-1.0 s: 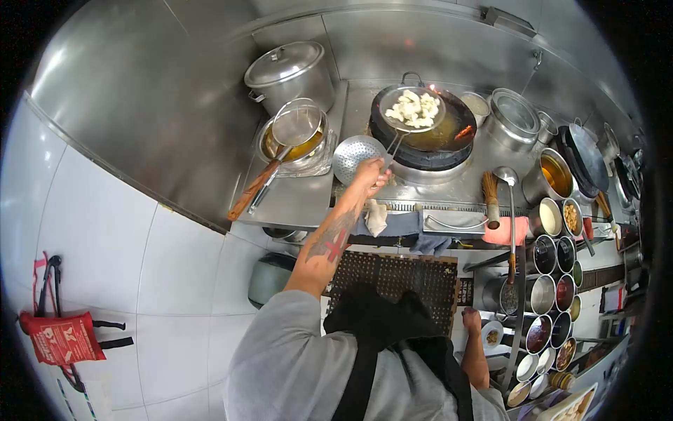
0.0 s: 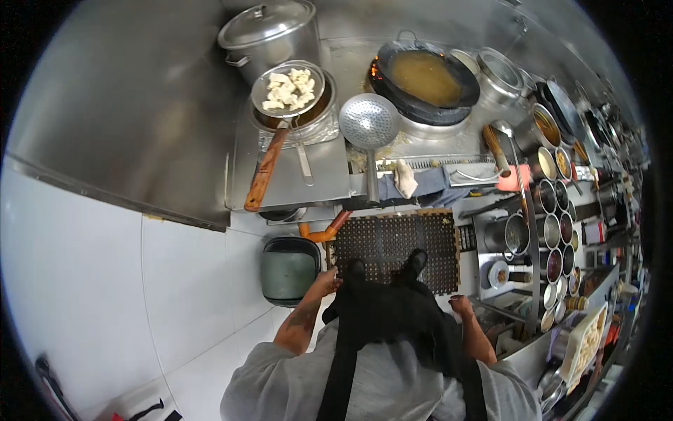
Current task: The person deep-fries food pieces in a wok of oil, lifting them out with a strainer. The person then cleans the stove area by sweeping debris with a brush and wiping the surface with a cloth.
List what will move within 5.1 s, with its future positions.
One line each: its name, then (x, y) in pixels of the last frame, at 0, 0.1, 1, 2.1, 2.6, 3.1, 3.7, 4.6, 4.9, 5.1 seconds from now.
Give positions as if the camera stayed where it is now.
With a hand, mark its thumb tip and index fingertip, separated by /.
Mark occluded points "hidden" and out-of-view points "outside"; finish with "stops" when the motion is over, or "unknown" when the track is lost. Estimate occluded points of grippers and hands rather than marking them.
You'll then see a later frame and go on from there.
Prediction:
perforated metal skimmer: (369, 122) (369, 122) (369, 122) (355, 135) (354, 135) (362, 118) stops
bamboo wok brush: (495, 151) (495, 151) (496, 148) (352, 70) (402, 128) (424, 136) (392, 145) (391, 154) (388, 143) (419, 148)
left hand: (335, 267)/(339, 275) (338, 276)/(338, 286) (416, 220)/(417, 223) (388, 174)/(387, 178) (379, 175)/(378, 180) (357, 156)/(365, 165) (371, 163)/(364, 170) (410, 176)/(396, 175) stops
right hand: (447, 304)/(450, 302) (452, 304)/(455, 305) (504, 158)/(510, 152) (346, 79)/(349, 77) (410, 123)/(411, 122) (439, 136)/(439, 133) (417, 137)/(416, 138) (414, 145)/(413, 144) (414, 139)/(408, 137) (436, 138)/(431, 138)

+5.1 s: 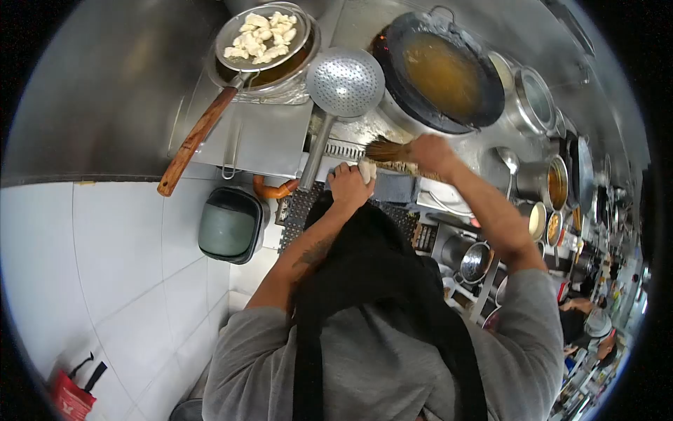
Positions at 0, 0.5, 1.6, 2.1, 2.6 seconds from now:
bamboo wok brush: (395, 152) (415, 142) (487, 166) (505, 187) (560, 192)
long metal ladle: (510, 179) (510, 179) (510, 179) (510, 179) (517, 202)
left hand: (370, 180)/(355, 172) (375, 175)/(359, 171) (445, 196)/(439, 188) (497, 257)/(508, 248) (523, 239)/(525, 238)
right hand: (418, 154)/(412, 150) (440, 156)/(440, 152) (502, 185)/(497, 173) (516, 201)/(512, 190) (554, 218)/(555, 208)

